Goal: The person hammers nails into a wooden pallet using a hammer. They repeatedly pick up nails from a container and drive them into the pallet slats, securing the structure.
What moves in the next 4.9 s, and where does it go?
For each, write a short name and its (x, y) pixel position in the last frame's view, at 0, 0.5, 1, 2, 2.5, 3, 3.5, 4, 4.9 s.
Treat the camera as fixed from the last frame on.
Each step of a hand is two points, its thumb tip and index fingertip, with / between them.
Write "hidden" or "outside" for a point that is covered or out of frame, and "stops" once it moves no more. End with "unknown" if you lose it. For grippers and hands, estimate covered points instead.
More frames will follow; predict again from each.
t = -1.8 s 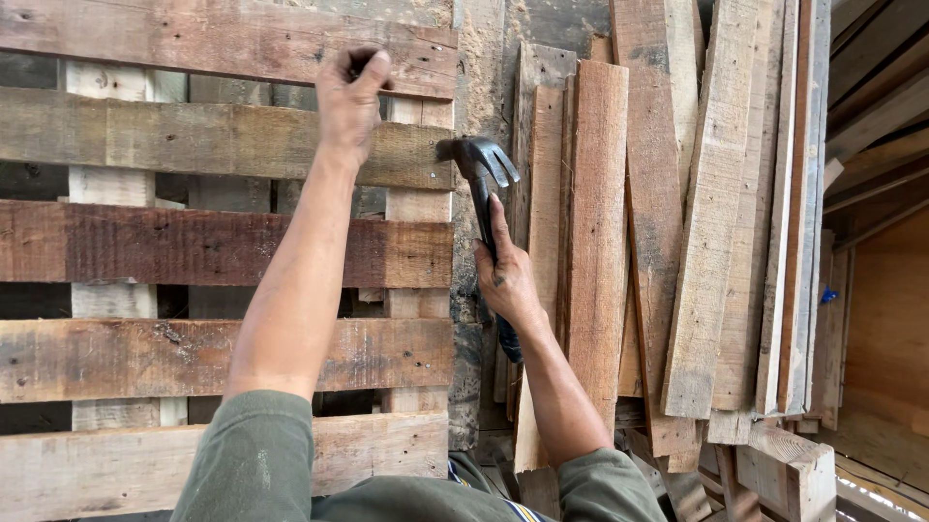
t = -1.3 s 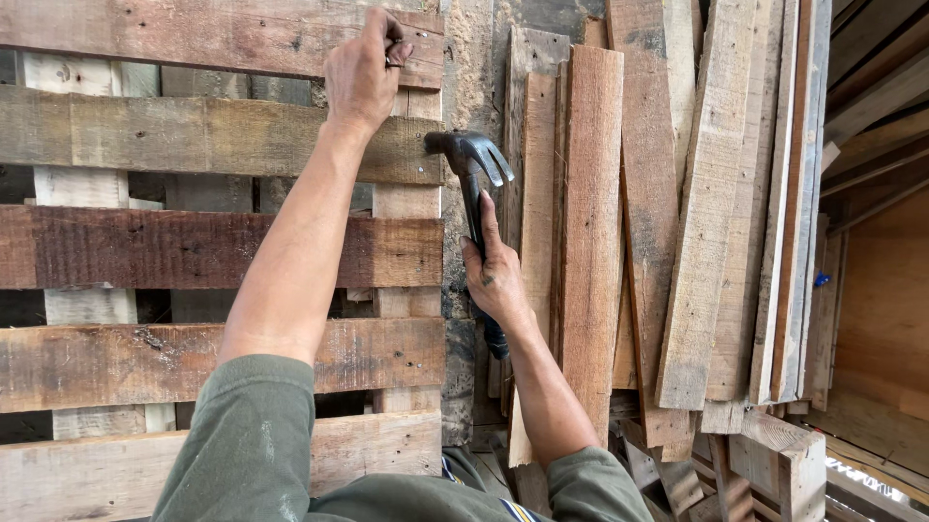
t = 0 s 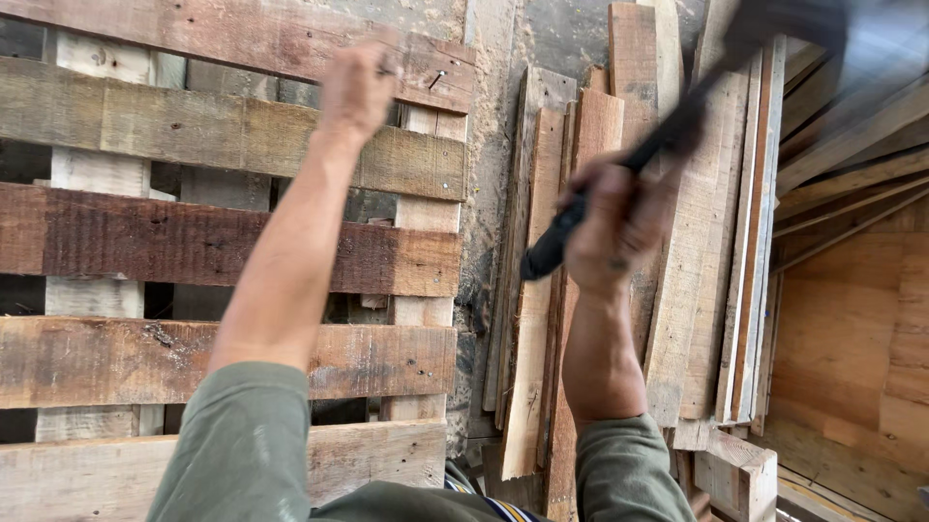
claw hammer with black handle: (682, 123) (675, 159) (626, 139) (545, 113) (535, 110) (488, 163) (497, 216) (472, 229) (419, 357)
small bunch of nails: hidden hidden hidden hidden hidden hidden (237, 430) (210, 458) outside
left hand: (382, 59)/(394, 43) (336, 51)/(353, 41) (333, 57)/(348, 47) (329, 61)/(344, 43) (329, 61)/(343, 41) (302, 64)/(314, 53) (201, 406)/(209, 390) (208, 437)/(218, 418) (90, 504)/(97, 491)
right hand: (606, 187)/(645, 151) (648, 187)/(653, 164) (625, 163)/(645, 124) (540, 144)/(558, 104) (522, 130)/(553, 76) (483, 174)/(490, 118) (483, 217)/(498, 163) (458, 228)/(480, 167) (410, 351)/(428, 307)

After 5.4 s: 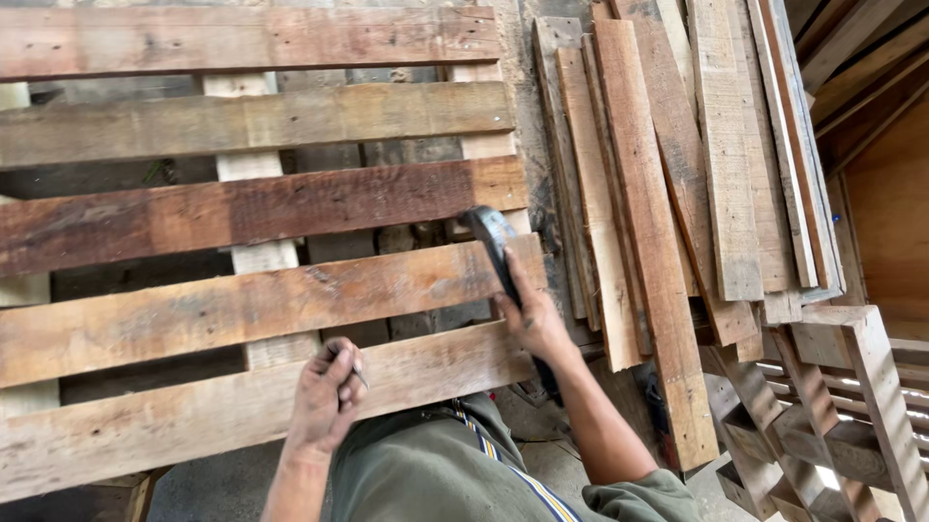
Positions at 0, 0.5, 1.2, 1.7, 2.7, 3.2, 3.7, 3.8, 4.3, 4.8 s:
claw hammer with black handle: (514, 290) (508, 302) (570, 223) (561, 80) (549, 57) (571, 46) (520, 74) (526, 65) (523, 84) (507, 79)
small bunch of nails: (345, 368) (398, 54) (438, 29) (435, 24) (427, 11) hidden hidden hidden hidden hidden
left hand: (344, 351)/(348, 350) (424, 44)/(417, 60) (453, 14)/(449, 19) (458, 20)/(457, 21) (444, 5)/(448, 3) (343, 9)/outside (346, 18)/outside (347, 16)/(335, 7) (353, 36)/(342, 3) (350, 30)/(345, 13)
right hand: (497, 297)/(509, 249) (497, 310)/(508, 259) (558, 239)/(572, 193) (550, 103)/(576, 44) (538, 69)/(563, 16) (562, 54)/outside (513, 88)/(517, 40) (516, 65)/(521, 19) (514, 71)/(528, 23) (504, 80)/(513, 32)

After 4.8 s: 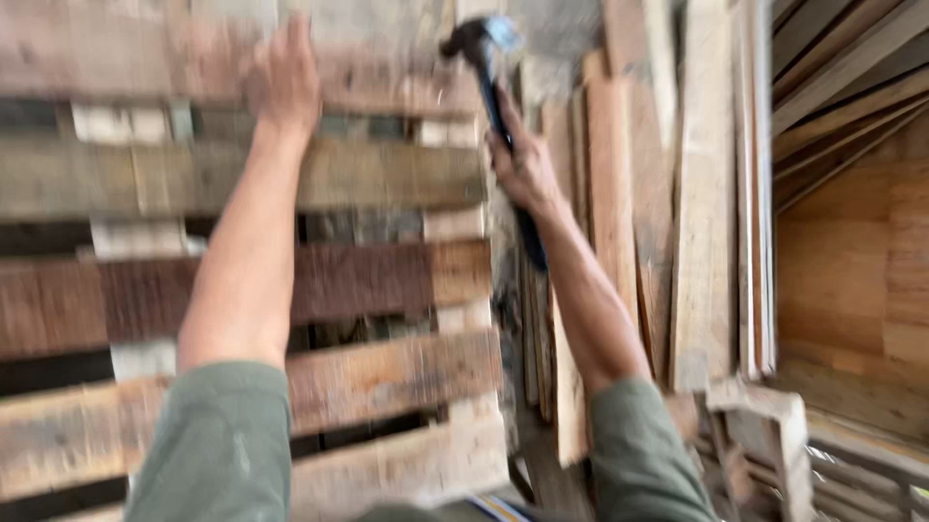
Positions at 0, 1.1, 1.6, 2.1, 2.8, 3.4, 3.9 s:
claw hammer with black handle: (502, 133) (547, 131) (530, 127) (515, 311) (318, 374) outside outside
small bunch of nails: hidden hidden hidden (210, 360) outside hidden hidden
left hand: (311, 35)/(307, 8) (317, 35)/outside (318, 12)/(305, 29) (197, 331)/(213, 333) outside outside outside
right hand: (499, 134)/(517, 81) (524, 111)/(550, 63) (508, 131)/(522, 75) (501, 304)/(521, 250) (304, 370)/(340, 324) outside outside

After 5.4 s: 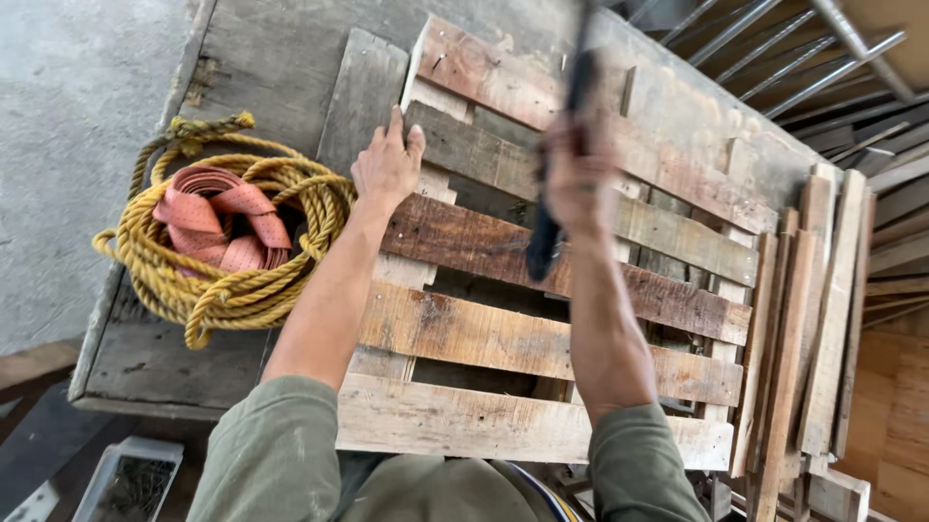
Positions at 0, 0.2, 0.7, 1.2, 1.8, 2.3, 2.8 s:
claw hammer with black handle: (572, 116) (751, 150) (785, 200) (780, 176) (762, 141) (645, 112) (540, 178)
right hand: (562, 120)/(583, 78) (677, 126)/(695, 90) (706, 177)/(705, 142) (735, 177)/(824, 141) (685, 150)/(678, 122) (637, 110)/(688, 66) (530, 177)/(554, 130)

